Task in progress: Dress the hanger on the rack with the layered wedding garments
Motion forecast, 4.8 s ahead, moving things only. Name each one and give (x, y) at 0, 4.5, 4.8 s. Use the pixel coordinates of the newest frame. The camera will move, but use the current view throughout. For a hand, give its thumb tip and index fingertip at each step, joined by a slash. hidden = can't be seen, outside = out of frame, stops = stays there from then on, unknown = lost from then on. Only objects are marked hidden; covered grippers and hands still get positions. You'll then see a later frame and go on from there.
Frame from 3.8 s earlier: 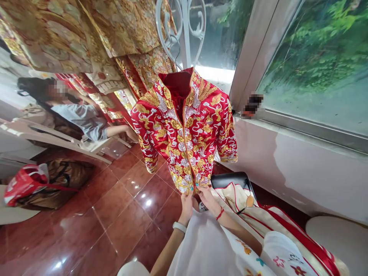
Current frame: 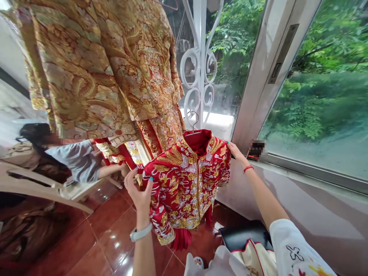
wooden hanger with black arms: hidden (220, 256) (220, 224)
left hand: (151, 175)/(141, 167) (197, 233)/(199, 223) unknown
right hand: (223, 143)/(219, 142) outside/(274, 262) (284, 239)/(271, 228)

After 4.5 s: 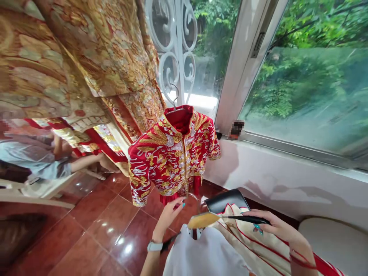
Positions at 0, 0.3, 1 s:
wooden hanger with black arms: (204, 220) (203, 197) (183, 109)
right hand: (257, 226)/(245, 216) (254, 198)/(244, 192) (240, 120)/(231, 118)

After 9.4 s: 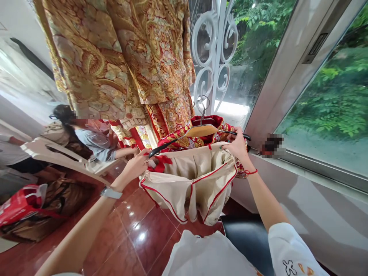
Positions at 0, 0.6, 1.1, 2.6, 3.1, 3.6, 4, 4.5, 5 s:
wooden hanger with black arms: (201, 130) (201, 130) (201, 130) (201, 130) (201, 130) (201, 130) (205, 129) stops
cream skirt with red trim: (190, 182) (187, 181) (196, 182) (198, 185) (194, 182) (197, 180) (200, 185) (200, 190) (213, 181)
right hand: (222, 145)/(230, 132) (227, 145)/(228, 129) (229, 147)/(227, 132) (229, 144)/(225, 129) (228, 146)/(223, 129) (230, 147)/(225, 129) (236, 151)/(240, 130) (239, 185)/(236, 182) (264, 132)/(273, 112)

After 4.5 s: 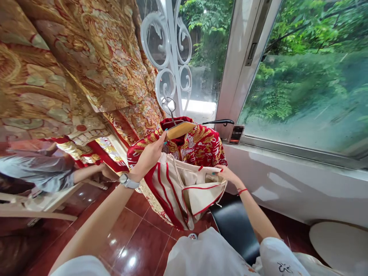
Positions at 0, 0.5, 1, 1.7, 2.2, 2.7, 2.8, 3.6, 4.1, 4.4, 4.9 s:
wooden hanger with black arms: (179, 130) (179, 132) (181, 130) (178, 130) (176, 132) (174, 132) (174, 132) stops
cream skirt with red trim: (183, 192) (192, 179) (193, 177) (189, 181) (185, 179) (187, 177) (188, 179) (183, 175) (180, 177) (174, 180) (172, 171)
left hand: (163, 145)/(165, 132) (162, 145)/(165, 133) (167, 144)/(168, 133) (212, 133)/(218, 124) (209, 140)/(218, 129) (206, 138)/(216, 132) (205, 139)/(216, 133) (205, 141)/(211, 137) (171, 158)/(174, 149) (142, 159)/(135, 155) (121, 125)/(112, 120)
right hand: (217, 176)/(214, 174) (226, 126)/(230, 108) (235, 136)/(236, 113) (227, 136)/(223, 118) (219, 122)/(220, 124) (230, 130)/(229, 134) (231, 133)/(233, 137) (226, 113)/(216, 117) (205, 136)/(203, 126) (204, 135)/(192, 129) (206, 138)/(189, 132)

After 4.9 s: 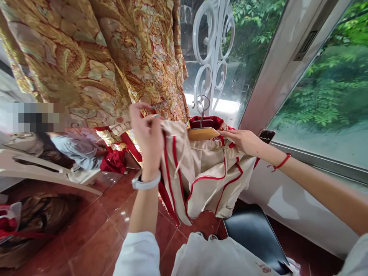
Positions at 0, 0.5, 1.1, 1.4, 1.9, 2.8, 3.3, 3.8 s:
cream skirt with red trim: (201, 172) (202, 181) (204, 178) (202, 174) (203, 173) (202, 175) (200, 174) (204, 175)
left hand: (161, 121)/(156, 116) (182, 151)/(176, 139) (179, 149)/(178, 138) (211, 179)/(207, 174) (198, 208)/(201, 216) (217, 201)/(216, 198) (212, 204)/(216, 205) (210, 205)/(213, 204)
right hand: (236, 141)/(217, 133) (245, 146)/(247, 142) (229, 153)/(230, 155) (215, 180)/(208, 171) (214, 185)/(210, 175) (221, 199)/(220, 197) (214, 197)/(215, 200) (211, 198)/(215, 203)

